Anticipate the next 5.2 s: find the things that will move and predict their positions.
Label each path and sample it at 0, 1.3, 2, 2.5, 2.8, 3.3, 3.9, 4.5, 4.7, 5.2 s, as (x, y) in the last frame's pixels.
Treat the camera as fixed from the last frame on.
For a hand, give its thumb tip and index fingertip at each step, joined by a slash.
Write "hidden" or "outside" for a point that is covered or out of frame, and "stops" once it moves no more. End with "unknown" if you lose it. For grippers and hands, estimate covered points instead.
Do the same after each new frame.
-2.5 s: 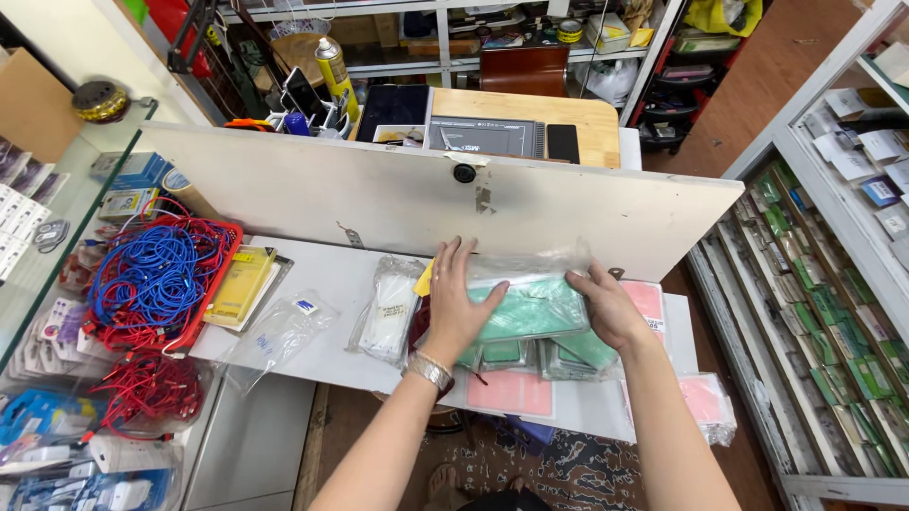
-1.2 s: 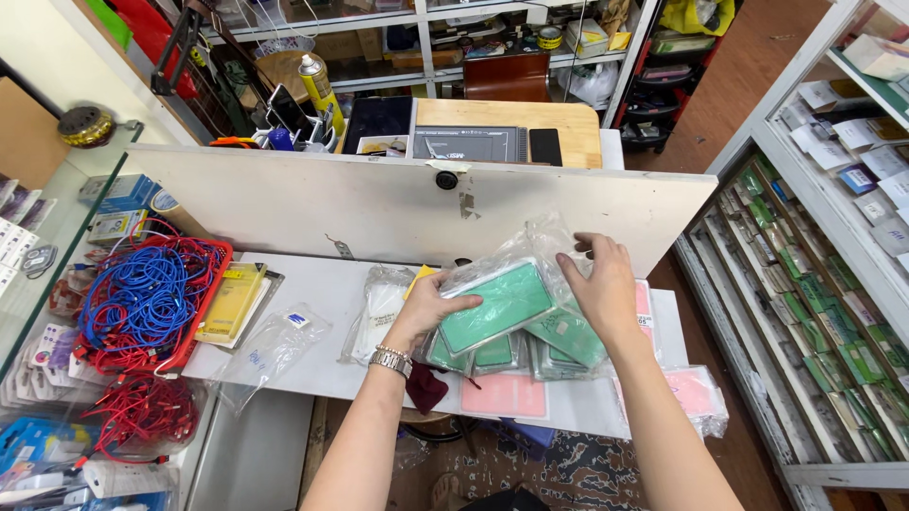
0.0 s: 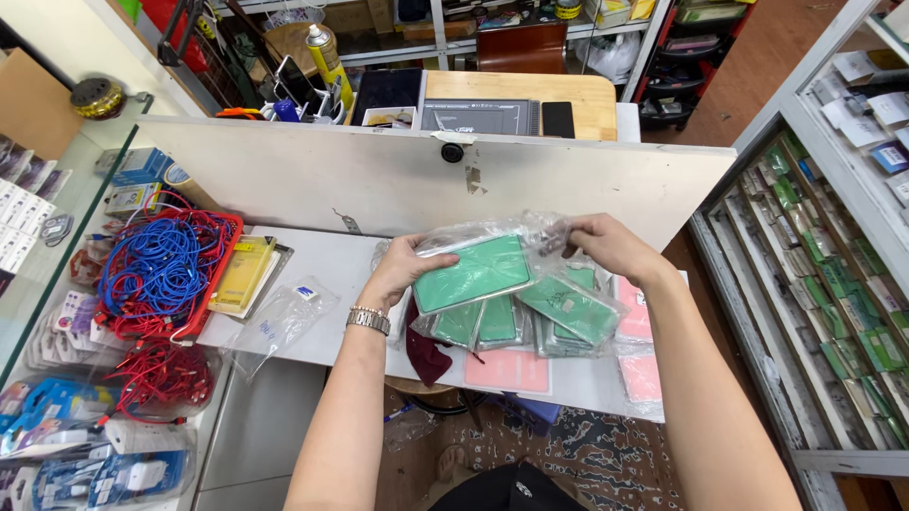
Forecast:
stack of green screen protectors: (472, 274) (479, 241) (532, 257) (502, 291) (505, 258) (529, 304) (538, 276) (554, 235) (559, 233) (568, 230)
clear plastic bag: (486, 260) (484, 237) (396, 272) (390, 255) stops
bagged pack of green screen protectors: (454, 324) (454, 324) (454, 324) (454, 324) (454, 324) (475, 289) (479, 255) (492, 216) (498, 212) (508, 210)
left hand: (454, 261)/(450, 244) (416, 244)/(418, 242) (374, 305)/(364, 309) (486, 268)/(480, 265) (499, 249)/(498, 248) (472, 292)/(451, 276) (460, 251)/(455, 246) (473, 216)/(482, 207) (475, 213)/(484, 202) (481, 209)/(490, 199)
right hand: (568, 238)/(547, 240) (522, 248)/(535, 260) (574, 257)/(567, 257) (522, 257)/(519, 259) (512, 253)/(509, 253) (531, 294)/(534, 291) (540, 269)/(547, 256) (554, 229)/(565, 209) (560, 227)/(570, 208) (567, 225)/(576, 209)

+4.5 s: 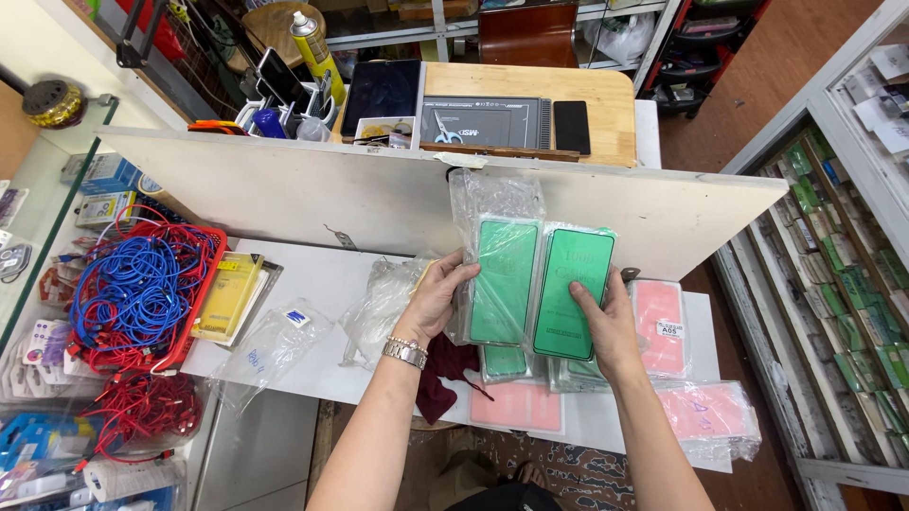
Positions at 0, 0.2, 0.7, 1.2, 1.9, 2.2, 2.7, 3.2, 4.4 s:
stack of green screen protectors: (571, 291) (578, 291) (589, 291) (584, 292) (573, 293) (577, 290) (578, 290) (577, 290) (570, 238)
clear plastic bag: (386, 305) (386, 305) (386, 305) (386, 305) (386, 305) (386, 305) (386, 305) (386, 305) (430, 287)
bagged pack of green screen protectors: (500, 278) (506, 276) (514, 275) (509, 277) (496, 280) (498, 275) (497, 269) (493, 289) (484, 342)
left hand: (477, 267)/(487, 253) (479, 266)/(490, 250) (487, 265)/(497, 249) (481, 269)/(490, 251) (470, 270)/(481, 252) (469, 267)/(479, 245) (467, 262)/(480, 236) (473, 278)/(475, 264) (451, 272)/(454, 260)
right hand: (573, 286)/(584, 258) (579, 286)/(591, 259) (589, 287)/(599, 265) (585, 288)/(593, 266) (574, 284)/(577, 265) (577, 282)/(581, 262) (576, 283)/(585, 256) (578, 282)/(589, 267) (580, 248)/(593, 232)

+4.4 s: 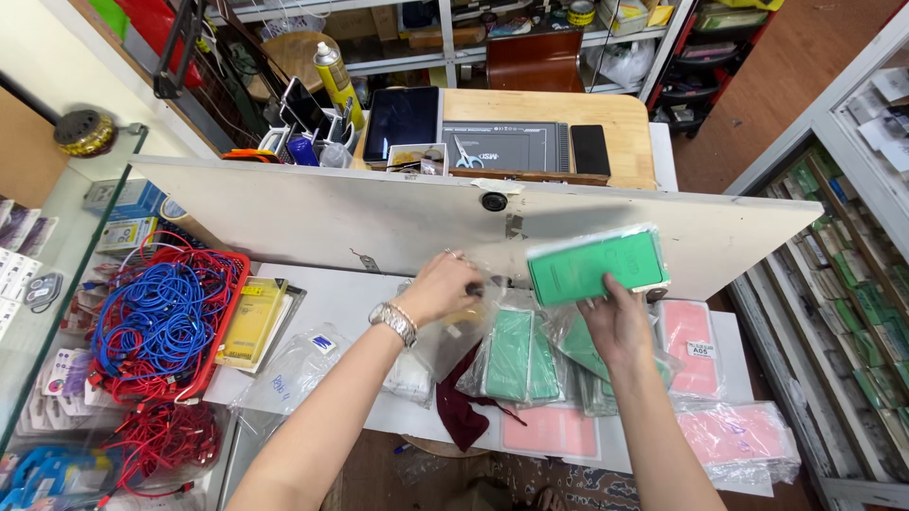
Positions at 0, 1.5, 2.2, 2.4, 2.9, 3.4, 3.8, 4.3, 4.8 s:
stack of green screen protectors: (596, 267) (571, 337) (530, 348) (531, 363) (533, 366) (546, 363) (539, 369) (550, 389) (573, 380)
clear plastic bag: (454, 321) (551, 429) (530, 394) (530, 391) (530, 377) (543, 375) (535, 377) (544, 387) (566, 390)
left hand: (474, 303)/(475, 290) (576, 352)/(569, 343) (514, 356)/(519, 347) (508, 361)/(509, 356) (516, 369)/(512, 364) (522, 353)/(520, 343) (545, 350)/(487, 266) (534, 326)/(524, 303) (549, 336)/(540, 324)
right hand: (608, 278)/(619, 260) (589, 323)/(597, 301) (539, 348)/(553, 330) (542, 361)/(547, 337) (552, 332)/(550, 334) (570, 326)/(567, 301) (560, 333)/(552, 325) (570, 349)/(570, 337) (584, 346)/(572, 326)

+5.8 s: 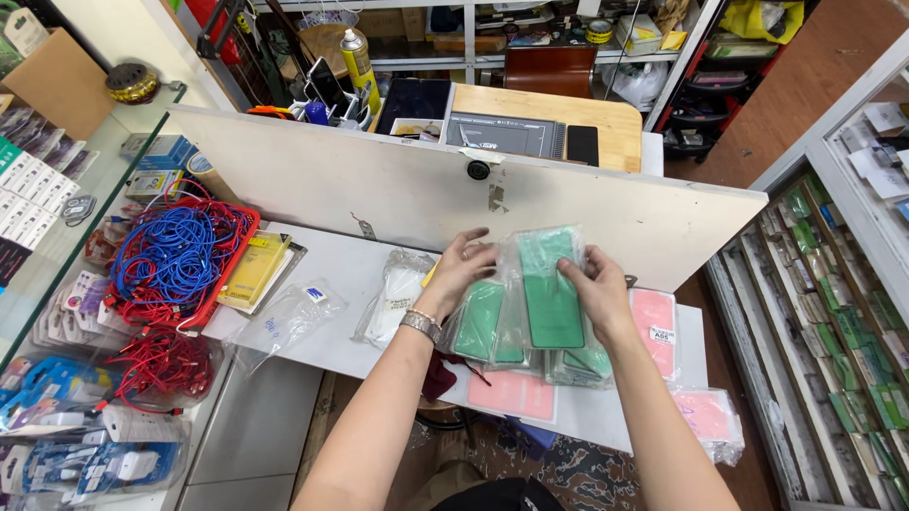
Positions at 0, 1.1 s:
stack of green screen protectors: (551, 291) (502, 300)
clear plastic bag: (545, 288) (503, 297)
left hand: (492, 255)/(484, 235) (491, 258)/(498, 258)
right hand: (561, 263)/(565, 256) (510, 271)/(507, 261)

